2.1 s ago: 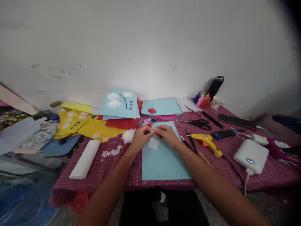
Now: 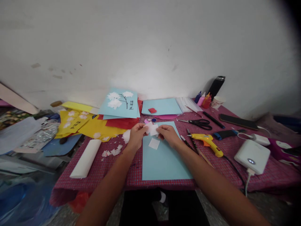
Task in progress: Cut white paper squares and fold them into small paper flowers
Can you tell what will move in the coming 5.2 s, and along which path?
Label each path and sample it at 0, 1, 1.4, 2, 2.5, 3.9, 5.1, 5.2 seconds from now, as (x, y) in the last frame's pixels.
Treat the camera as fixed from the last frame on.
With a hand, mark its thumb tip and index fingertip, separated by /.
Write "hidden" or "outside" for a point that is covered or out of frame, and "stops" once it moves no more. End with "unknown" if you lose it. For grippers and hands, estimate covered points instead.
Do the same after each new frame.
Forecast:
white paper square: (150, 129) (156, 127) (156, 128) (154, 130) (153, 129) (152, 129) (148, 126) (149, 125)
left hand: (148, 127)/(146, 127) (153, 131)/(154, 124) (154, 128)/(156, 127) (153, 128)/(154, 130) (152, 128)/(153, 130) (150, 128)/(150, 129) (145, 125)/(147, 126) (145, 125)/(147, 125)
right hand: (157, 129)/(158, 133) (164, 121)/(164, 127) (156, 129)/(159, 133) (154, 131)/(157, 136) (155, 130)/(157, 136) (157, 129)/(156, 134) (164, 126)/(161, 127) (162, 130)/(159, 130)

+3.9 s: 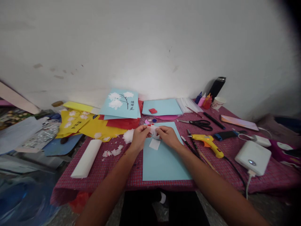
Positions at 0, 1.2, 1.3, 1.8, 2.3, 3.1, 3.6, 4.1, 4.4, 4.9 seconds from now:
white paper square stack: (155, 144) (155, 144) (155, 144) (155, 144) (154, 145) (154, 131) stops
white paper square: (153, 130) (149, 126) (149, 126) (160, 135) hidden hidden hidden hidden hidden hidden
left hand: (151, 129)/(151, 129) (146, 126)/(147, 126) (146, 125)/(147, 126) (156, 135)/(161, 133) (145, 130)/(149, 127) (154, 130)/(153, 133) stops
right hand: (158, 129)/(156, 135) (164, 126)/(162, 128) (162, 131)/(159, 130) (166, 132)/(163, 135) (160, 148)/(152, 146) (156, 130)/(158, 132) (157, 129)/(159, 134) stops

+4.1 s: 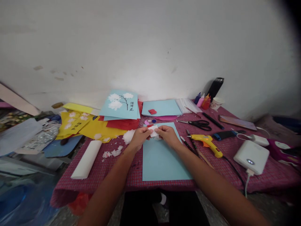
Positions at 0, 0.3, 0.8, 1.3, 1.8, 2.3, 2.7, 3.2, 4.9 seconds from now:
left hand: (153, 130)/(151, 135) (152, 130)/(150, 135) (152, 130)/(151, 134) (152, 129)/(150, 132) (153, 131)/(154, 132) (153, 132)/(153, 130) (156, 134)/(156, 129) (151, 131)/(154, 129) (152, 129)/(152, 132)

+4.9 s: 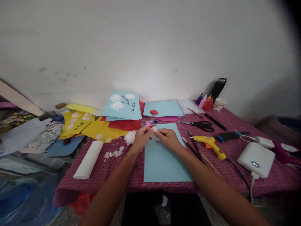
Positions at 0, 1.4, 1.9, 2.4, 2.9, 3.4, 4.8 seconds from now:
white paper square stack: (154, 131) (155, 131) (156, 132) (157, 131) (155, 132) (154, 132) (150, 127)
left hand: (153, 130)/(153, 133) (154, 130)/(153, 132) (153, 131)/(153, 133) (155, 132)/(155, 132) (156, 135)/(157, 129) (153, 130)/(153, 132) (146, 125)/(147, 129)
right hand: (156, 133)/(156, 137) (156, 132)/(158, 136) (158, 133)/(160, 135) (157, 132)/(157, 137) (159, 132)/(156, 133) (158, 131)/(155, 133) (162, 126)/(162, 133)

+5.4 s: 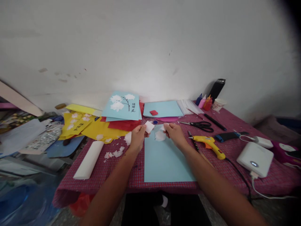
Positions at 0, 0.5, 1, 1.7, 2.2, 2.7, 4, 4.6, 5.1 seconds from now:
white paper square stack: (149, 127) (150, 127) (158, 134) (154, 133) (153, 133) (155, 133) (154, 149) stops
thin white tissue squares: (160, 136) (160, 136) (160, 136) (159, 138) (159, 135) (165, 126) (163, 132) (158, 132) (159, 132)
left hand: (146, 126)/(148, 128) (149, 128)/(150, 129) (158, 135)/(160, 135) (154, 132)/(155, 129) (153, 132)/(154, 129) (154, 132)/(155, 129) (155, 139)/(153, 136) (154, 133)/(155, 136) (151, 134)/(153, 136)
right hand: (165, 124)/(165, 131) (164, 130)/(166, 130) (169, 130)/(166, 128) (165, 142)/(163, 142) (166, 134)/(164, 135) (171, 125)/(169, 126) (167, 128)/(166, 129) (161, 132)/(161, 134) (164, 129)/(164, 131)

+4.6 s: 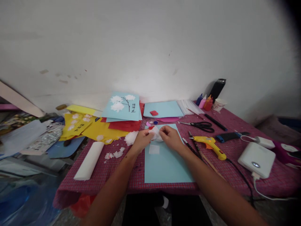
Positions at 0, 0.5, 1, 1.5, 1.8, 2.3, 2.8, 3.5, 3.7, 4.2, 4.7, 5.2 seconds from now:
white paper square stack: (154, 149) (154, 149) (154, 149) (154, 149) (154, 149) (154, 149) (152, 148) (155, 133) stops
left hand: (154, 134)/(155, 137) (151, 134)/(153, 137) (149, 132)/(150, 134) (155, 133)/(155, 136) (154, 134)/(154, 131) (149, 130)/(148, 127) (150, 131)/(151, 128) (154, 133)/(156, 135) stops
right hand: (162, 133)/(161, 134) (164, 129)/(164, 131) (164, 131)/(163, 132) (160, 131)/(158, 131) (161, 131)/(162, 135) (156, 145)/(155, 142) (155, 146)/(155, 147) (160, 134)/(158, 131) (159, 132)/(157, 130) (158, 130)/(159, 136) stops

